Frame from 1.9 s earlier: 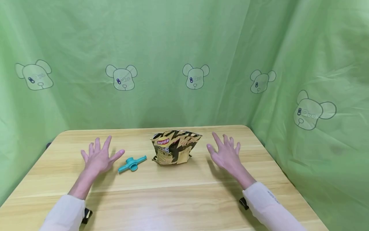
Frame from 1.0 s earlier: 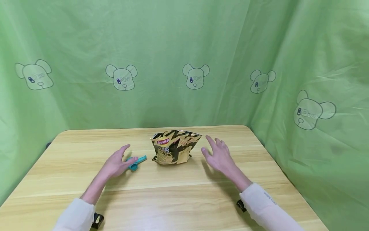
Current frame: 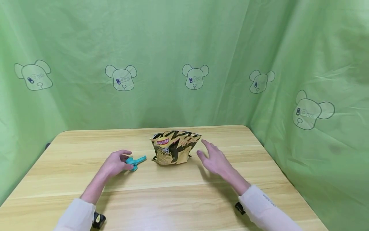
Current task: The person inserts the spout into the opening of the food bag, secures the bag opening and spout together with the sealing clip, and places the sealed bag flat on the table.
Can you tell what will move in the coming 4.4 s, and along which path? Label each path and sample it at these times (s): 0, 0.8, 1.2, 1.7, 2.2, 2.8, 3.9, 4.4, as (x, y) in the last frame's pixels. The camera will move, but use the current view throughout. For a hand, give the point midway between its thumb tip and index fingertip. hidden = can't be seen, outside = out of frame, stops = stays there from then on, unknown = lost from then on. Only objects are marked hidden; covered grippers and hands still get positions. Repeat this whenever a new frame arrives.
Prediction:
teal capped pour spout: (132, 164) (132, 165) (134, 165) (141, 167) (152, 168) (159, 168) (163, 170) (163, 170)
teal sealing clip: (134, 163) (135, 165) (136, 165) (142, 167) (153, 168) (160, 168) stops
left hand: (143, 160) (143, 162) (145, 162) (152, 164) (161, 165) (168, 165) (173, 163) (173, 164)
right hand: (209, 144) (205, 148) (203, 150) (197, 155) (186, 161) (182, 162) (183, 160) (185, 162)

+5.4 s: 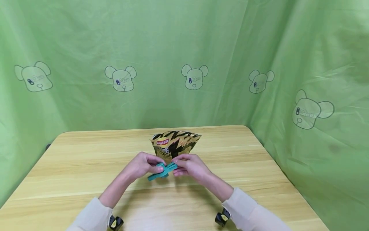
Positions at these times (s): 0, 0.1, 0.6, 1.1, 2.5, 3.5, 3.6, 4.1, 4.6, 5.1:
teal capped pour spout: (162, 167) (162, 168) (161, 167) (158, 167) (156, 166) (156, 165) (156, 165) (155, 165) (155, 163) (148, 149)
teal sealing clip: (163, 172) (163, 172) (165, 172) (168, 174) (173, 180) stops
left hand: (174, 166) (174, 166) (174, 165) (170, 162) (168, 161) (167, 159) (167, 160) (167, 159) (166, 158) (159, 143)
right hand: (182, 161) (182, 161) (182, 162) (186, 165) (191, 170) (184, 133) (183, 129) (179, 127) (181, 131) (181, 131)

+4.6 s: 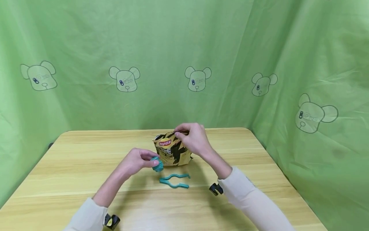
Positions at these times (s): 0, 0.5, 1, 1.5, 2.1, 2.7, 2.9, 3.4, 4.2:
teal capped pour spout: (157, 164) (151, 149) (152, 131) (156, 133) stops
left hand: (169, 159) (162, 144) (163, 127) (168, 129) (168, 131) stops

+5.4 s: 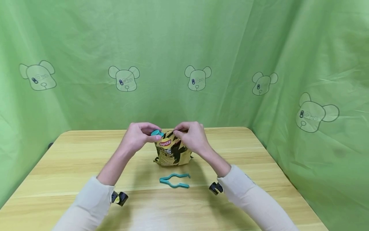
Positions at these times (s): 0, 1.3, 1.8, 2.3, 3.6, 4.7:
left hand: (171, 133) (171, 135) (171, 135) (164, 136) (177, 176) (178, 184)

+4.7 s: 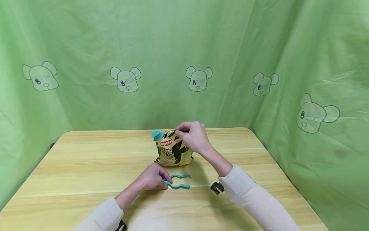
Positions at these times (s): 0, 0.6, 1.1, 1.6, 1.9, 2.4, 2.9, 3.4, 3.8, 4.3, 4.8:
teal sealing clip: (176, 182) (175, 183) (168, 176) (153, 164) (144, 157) (139, 149) (143, 146) (148, 144) (153, 142) (160, 140) (161, 137)
left hand: (179, 184) (178, 183) (170, 176) (155, 165) (148, 159) (143, 152) (148, 149) (153, 147) (158, 145) (162, 144) (164, 140)

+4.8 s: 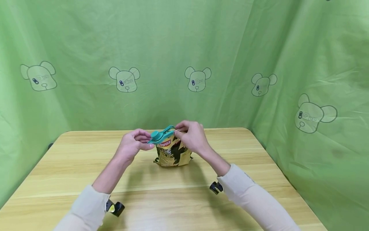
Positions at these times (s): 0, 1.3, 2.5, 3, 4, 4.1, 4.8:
left hand: (163, 141) (167, 139) (166, 139) (167, 139) (174, 138) stops

